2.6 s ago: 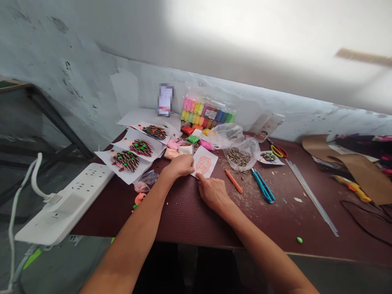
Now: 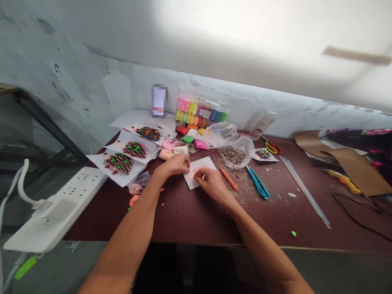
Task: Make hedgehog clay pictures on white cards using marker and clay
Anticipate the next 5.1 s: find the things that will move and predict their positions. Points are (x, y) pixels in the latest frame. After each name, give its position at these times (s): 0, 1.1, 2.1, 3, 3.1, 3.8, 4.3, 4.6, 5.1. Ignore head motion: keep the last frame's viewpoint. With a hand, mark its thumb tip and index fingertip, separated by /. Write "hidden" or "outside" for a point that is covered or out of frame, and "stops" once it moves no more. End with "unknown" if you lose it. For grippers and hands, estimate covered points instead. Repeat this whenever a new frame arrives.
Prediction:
right hand: (196, 178)/(192, 179) (193, 180)/(183, 179) (193, 180)/(184, 177) (195, 178)/(192, 177) (195, 176)/(195, 177) (196, 179)/(186, 178) (194, 180)/(185, 179) (195, 178)/(188, 180) (197, 179)/(189, 179)

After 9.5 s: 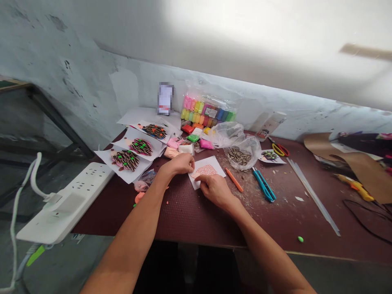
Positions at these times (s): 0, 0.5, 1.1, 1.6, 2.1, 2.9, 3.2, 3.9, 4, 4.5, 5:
left hand: (189, 171)/(192, 173) (188, 171)/(192, 172) (190, 170)/(193, 171) (203, 168)/(201, 169) (200, 157)/(201, 161) (188, 168)/(193, 168) stops
right hand: (202, 182)/(194, 180) (199, 179)/(196, 180) (206, 167)/(211, 173) (207, 167)/(206, 167) (206, 165)/(208, 173) (202, 181)/(194, 176) (201, 181)/(193, 177) (199, 185)/(191, 179) stops

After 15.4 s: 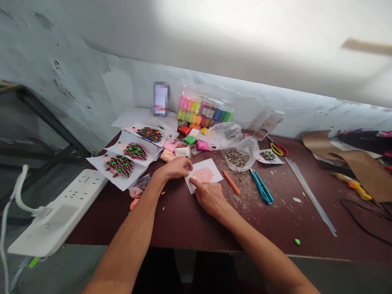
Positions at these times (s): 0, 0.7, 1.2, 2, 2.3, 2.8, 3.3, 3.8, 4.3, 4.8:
right hand: (197, 188)/(190, 180) (197, 187)/(191, 181) (196, 188)/(190, 183) (196, 188)/(190, 179) (194, 189)/(187, 179) (194, 189)/(187, 181) (196, 188)/(190, 182) (198, 180)/(194, 178) (199, 180)/(194, 179) (195, 181)/(192, 183)

